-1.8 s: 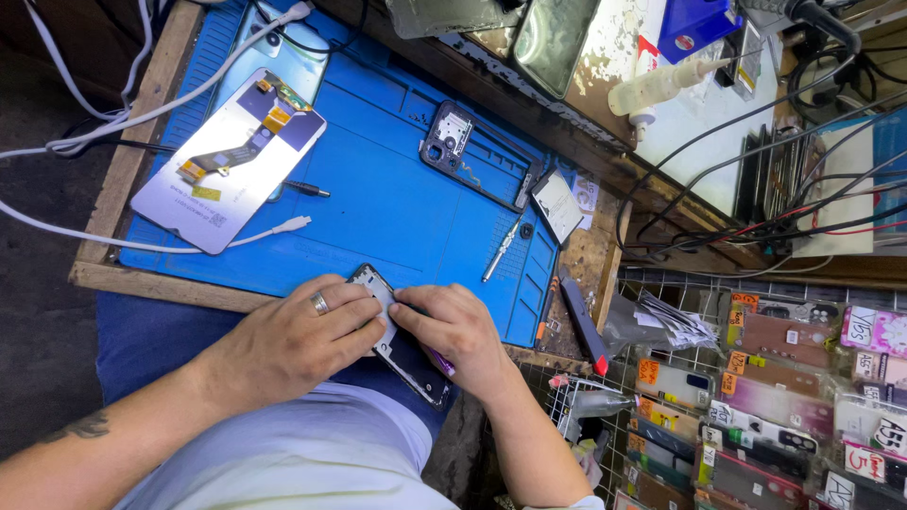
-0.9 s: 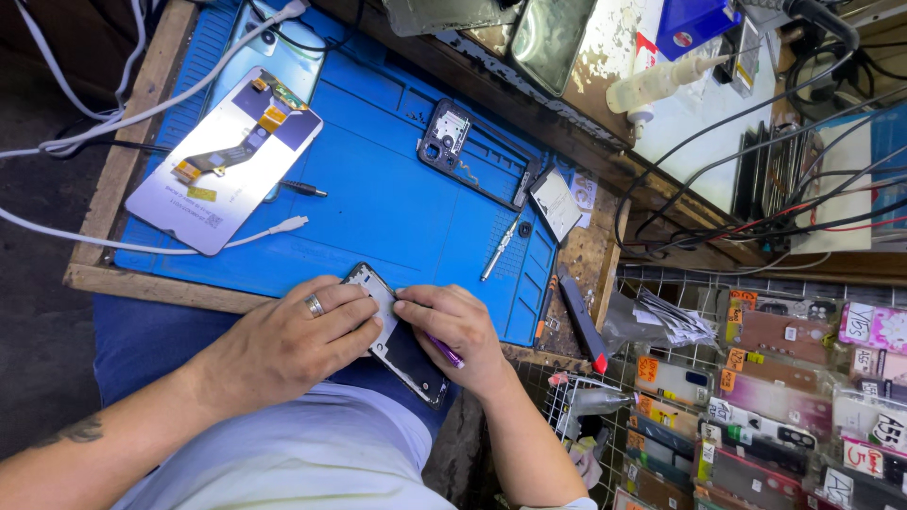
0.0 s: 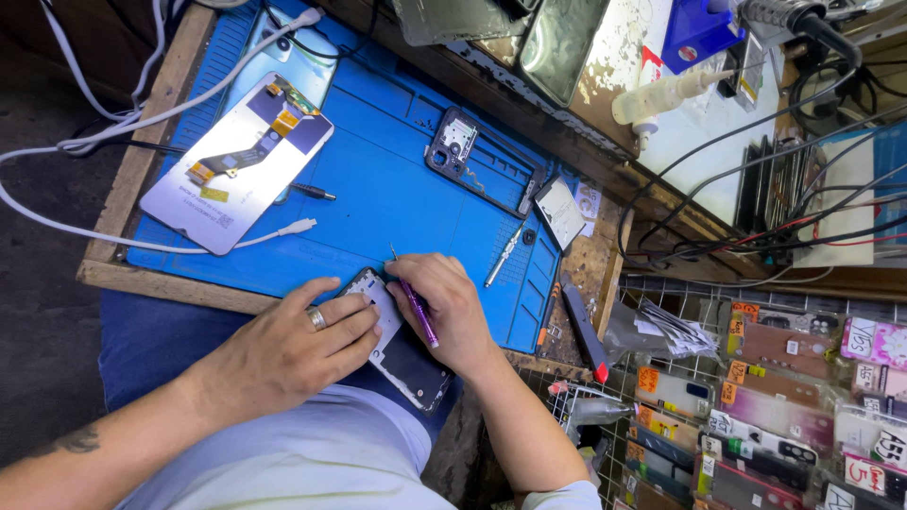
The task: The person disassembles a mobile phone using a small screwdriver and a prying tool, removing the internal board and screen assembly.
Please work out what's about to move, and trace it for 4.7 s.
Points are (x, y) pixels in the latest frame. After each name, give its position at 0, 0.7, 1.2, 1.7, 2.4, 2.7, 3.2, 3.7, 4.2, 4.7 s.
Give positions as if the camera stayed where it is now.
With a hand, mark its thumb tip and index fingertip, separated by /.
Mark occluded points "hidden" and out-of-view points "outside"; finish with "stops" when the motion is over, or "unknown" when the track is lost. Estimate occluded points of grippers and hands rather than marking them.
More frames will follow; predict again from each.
black and silver phone chassis: (393, 341) (385, 346) (358, 347) (372, 387) (363, 380) stops
purple prying tool: (418, 310) (423, 310) (404, 302) (502, 354) (436, 368) (434, 367) (431, 369) (455, 343) (448, 359) (452, 349)
left hand: (344, 357)/(372, 331) (335, 361)/(362, 328) (324, 349)/(349, 319) (339, 369)/(366, 336) (340, 368)/(373, 332) stops
right hand: (390, 288)/(390, 269) (397, 287)/(395, 272) (381, 283)/(371, 264) (459, 353)/(455, 337) (416, 345)/(428, 334) (412, 341)/(423, 333) (411, 342)/(422, 335) (425, 332)/(430, 323) (422, 337)/(429, 331) (421, 332)/(427, 324)

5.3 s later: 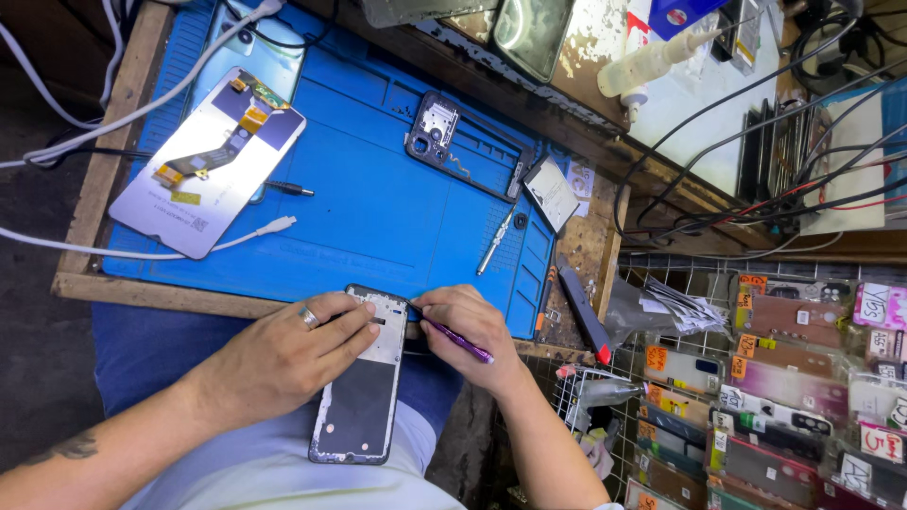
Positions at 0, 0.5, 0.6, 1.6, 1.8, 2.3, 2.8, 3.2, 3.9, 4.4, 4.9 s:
purple prying tool: (456, 337) (455, 342) (453, 342) (467, 333) (446, 325) (421, 329) (474, 378) (471, 358) (452, 332) (457, 341) (459, 341)
right hand: (422, 323)/(425, 314) (425, 325)/(430, 320) (423, 324)/(428, 318) (432, 316)/(436, 304) (416, 308)/(419, 291) (409, 306)/(406, 290) (426, 369)/(433, 362) (440, 346)/(436, 324) (425, 323)/(423, 312) (429, 332)/(417, 315) (431, 330)/(415, 312)

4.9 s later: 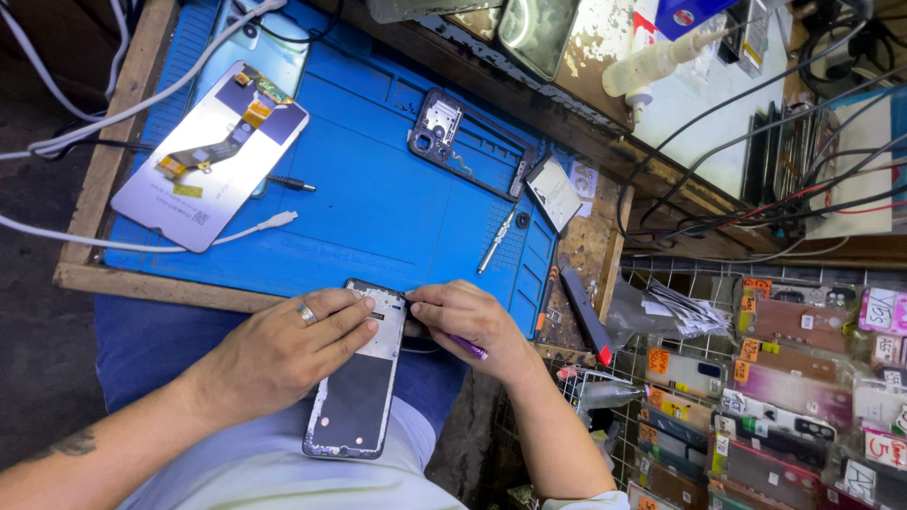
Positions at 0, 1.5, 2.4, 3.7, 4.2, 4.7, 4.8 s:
purple prying tool: (459, 340) (459, 333) (460, 332) (450, 327) (460, 330) (441, 323) (445, 326)
right hand: (431, 328)/(416, 310) (425, 324)/(418, 310) (431, 324)/(424, 310) (417, 318)/(410, 304) (420, 316)/(414, 301) (405, 314)/(399, 298) (408, 316)/(401, 299)

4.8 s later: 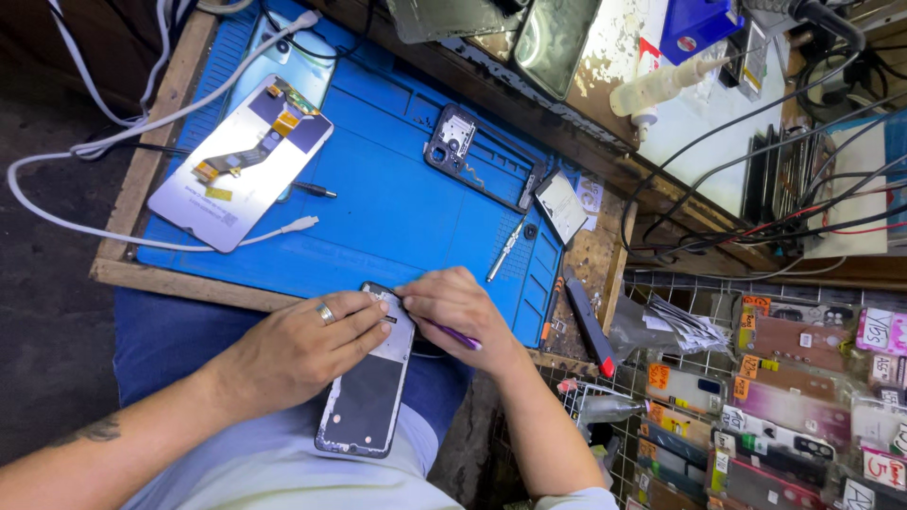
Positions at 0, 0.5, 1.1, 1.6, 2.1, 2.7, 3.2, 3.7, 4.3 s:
black and silver phone chassis: (366, 371) (366, 370) (366, 370) (364, 369) (365, 369) (361, 362) (354, 357) (282, 350) (280, 352)
purple prying tool: (451, 333) (457, 333) (446, 330) (431, 310) (521, 376) (485, 352) (442, 302) (404, 320) (390, 327)
left hand: (352, 356)/(381, 324) (355, 356)/(385, 324) (353, 357)/(383, 324) (355, 352)/(383, 322) (346, 355)/(379, 322) (340, 356)/(375, 317) (334, 355)/(366, 312) (261, 334)/(289, 297) (262, 335)/(289, 300)
right hand: (415, 322)/(409, 305) (419, 323)/(412, 308) (404, 316)/(400, 301) (398, 309)/(396, 296) (483, 365)/(482, 357) (453, 323)/(448, 309) (430, 280)/(433, 282) (400, 308)/(391, 284) (398, 316)/(393, 298)

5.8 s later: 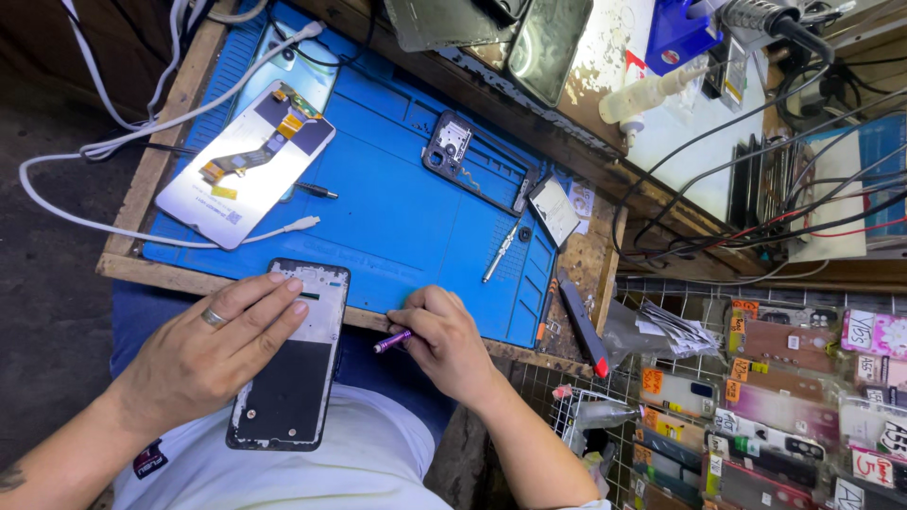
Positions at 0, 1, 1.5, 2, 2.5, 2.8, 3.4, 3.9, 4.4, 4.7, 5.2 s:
black and silver phone chassis: (289, 354) (280, 355) (281, 354) (283, 358) (270, 351) (267, 352) (268, 352) (291, 358) (344, 365) (345, 371) (348, 410)
purple prying tool: (395, 339) (365, 313) (365, 275) (380, 316) (352, 287) (353, 287) (355, 222) (449, 288) (497, 404) (466, 394) (443, 354)
left hand: (269, 339)/(296, 303) (262, 340)/(287, 302) (264, 336)/(286, 301) (262, 341)/(288, 303) (247, 338)/(274, 296) (243, 335)/(269, 295) (250, 337)/(274, 298) (270, 345)/(302, 304) (335, 351)/(371, 319) (331, 356)/(374, 325) (350, 388)/(399, 366)
right hand: (397, 337)/(390, 316) (372, 317)/(375, 302) (384, 277)/(376, 262) (392, 313)/(383, 299) (363, 290)/(358, 275) (357, 292)/(352, 278) (368, 231)/(367, 212) (441, 300)/(448, 297) (480, 409)/(482, 410) (455, 396)/(446, 389) (419, 361)/(417, 338)

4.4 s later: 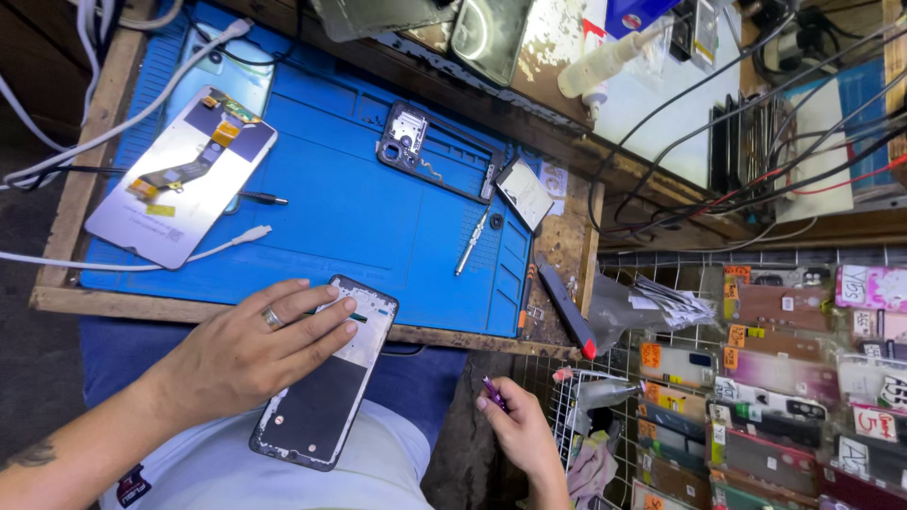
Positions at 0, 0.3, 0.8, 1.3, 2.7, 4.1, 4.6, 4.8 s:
black and silver phone chassis: (323, 373) (326, 378) (335, 416) (339, 351) (326, 338) stops
purple prying tool: (495, 394) (459, 387) (431, 351) (430, 340) (459, 355) (452, 347) (459, 353) (461, 355)
left hand: (313, 360)/(346, 324) (310, 365)/(351, 329) (333, 396)/(381, 368) (351, 413)/(366, 342) (325, 392)/(372, 337) (333, 388)/(376, 334) stops
right hand: (478, 401)/(480, 401) (448, 391)/(438, 385) (407, 360)/(403, 336) (409, 348)/(419, 333) (439, 350)/(443, 335) (430, 339)/(433, 329) stops

